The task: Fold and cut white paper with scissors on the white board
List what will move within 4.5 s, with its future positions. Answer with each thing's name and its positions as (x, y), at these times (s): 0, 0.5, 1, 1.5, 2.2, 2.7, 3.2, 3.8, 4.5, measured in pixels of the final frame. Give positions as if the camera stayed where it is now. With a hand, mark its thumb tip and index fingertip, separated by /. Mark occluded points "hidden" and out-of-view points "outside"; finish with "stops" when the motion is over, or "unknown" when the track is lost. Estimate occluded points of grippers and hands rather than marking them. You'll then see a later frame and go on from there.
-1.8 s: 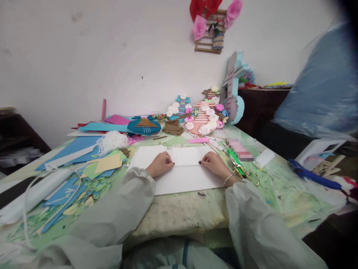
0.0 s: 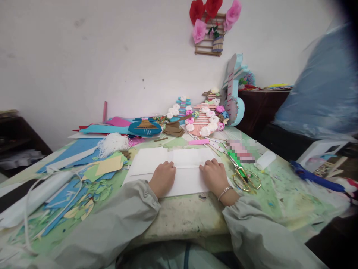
left hand: (172, 173)/(174, 176) (176, 172)/(179, 171) (180, 172)/(185, 166) (173, 166)/(174, 169) (172, 164)/(173, 162) (175, 163)/(175, 162) (174, 165)/(175, 166) (176, 165)/(175, 152) (176, 165)/(176, 163)
right hand: (204, 169)/(202, 171) (204, 167)/(200, 168) (198, 168)/(193, 164) (206, 167)/(198, 163) (200, 166)/(197, 161) (205, 161)/(201, 158) (204, 159)/(202, 161) (202, 158)/(201, 159) (202, 161)/(201, 162)

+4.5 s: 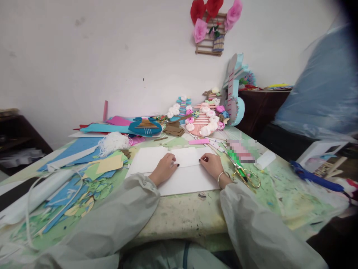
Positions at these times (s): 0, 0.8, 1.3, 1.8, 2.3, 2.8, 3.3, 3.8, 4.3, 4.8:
white paper sheet: (156, 156) (156, 156) (156, 156) (156, 156) (153, 159) (175, 151) (186, 156) stops
left hand: (176, 164)/(176, 162) (178, 166)/(183, 169) (174, 166)/(175, 172) (157, 170)/(159, 163) (157, 162)/(158, 162) (186, 167)/(189, 165) (171, 164)/(175, 166) (181, 175)/(183, 166) (176, 168)/(177, 170) (174, 167)/(177, 169)
right hand: (202, 160)/(201, 161) (190, 171)/(186, 172) (201, 165)/(201, 167) (198, 166)/(197, 169) (195, 166)/(190, 167) (190, 165)/(183, 155) (203, 160)/(198, 157) (201, 161)/(198, 161) (201, 162)/(198, 162) (205, 164)/(199, 164)

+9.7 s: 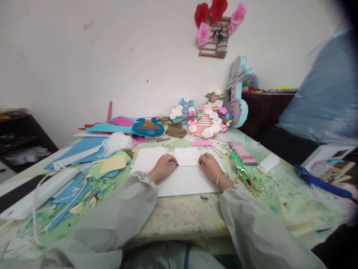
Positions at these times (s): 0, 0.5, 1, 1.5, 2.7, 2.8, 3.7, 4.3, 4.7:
left hand: (174, 165)/(177, 164) (173, 164)/(176, 163) (173, 161)/(177, 162) (177, 159)/(174, 163) (177, 161)/(179, 162) (181, 164)/(183, 165) (174, 168)/(175, 172) (176, 167)/(179, 168) (178, 170)/(181, 169)
right hand: (204, 162)/(198, 164) (204, 162)/(198, 164) (203, 163)/(197, 167) (203, 165)/(196, 167) (200, 169)/(192, 164) (198, 170)/(188, 163) (208, 168)/(204, 169) (199, 167)/(195, 167) (199, 168)/(195, 167)

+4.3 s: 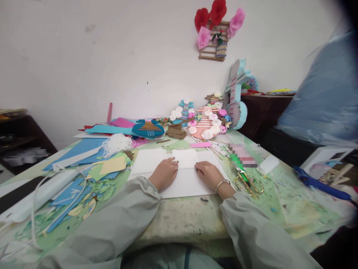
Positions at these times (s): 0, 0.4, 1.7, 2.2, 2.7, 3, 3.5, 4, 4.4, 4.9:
white paper sheet: (157, 158) (157, 158) (157, 158) (157, 158) (158, 159) (161, 148) (187, 158) stops
left hand: (177, 169)/(179, 170) (179, 171)/(181, 171) (157, 168)/(158, 165) (152, 169)/(159, 166) (151, 164)/(158, 163) (162, 156)/(166, 152) (176, 167)/(182, 167) (178, 164)/(180, 166) (177, 165)/(180, 167) (178, 167)/(179, 168)

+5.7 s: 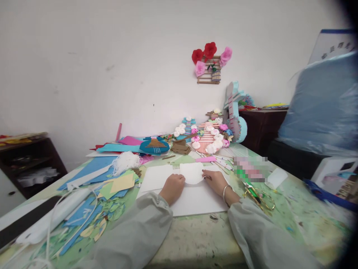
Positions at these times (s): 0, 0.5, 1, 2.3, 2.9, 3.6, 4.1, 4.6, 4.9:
left hand: (183, 182)/(184, 185) (182, 182)/(185, 183) (181, 180)/(183, 180) (180, 178)/(179, 182) (181, 179)/(184, 180) (188, 186)/(192, 182) (186, 186)/(189, 182) (183, 185)/(184, 188) (184, 184)/(182, 189)
right hand: (208, 178)/(202, 177) (209, 178)/(203, 178) (208, 179)/(206, 179) (208, 177)/(209, 179) (208, 177)/(203, 178) (204, 184)/(199, 180) (205, 184)/(201, 183) (207, 184)/(205, 185) (209, 183)/(204, 182)

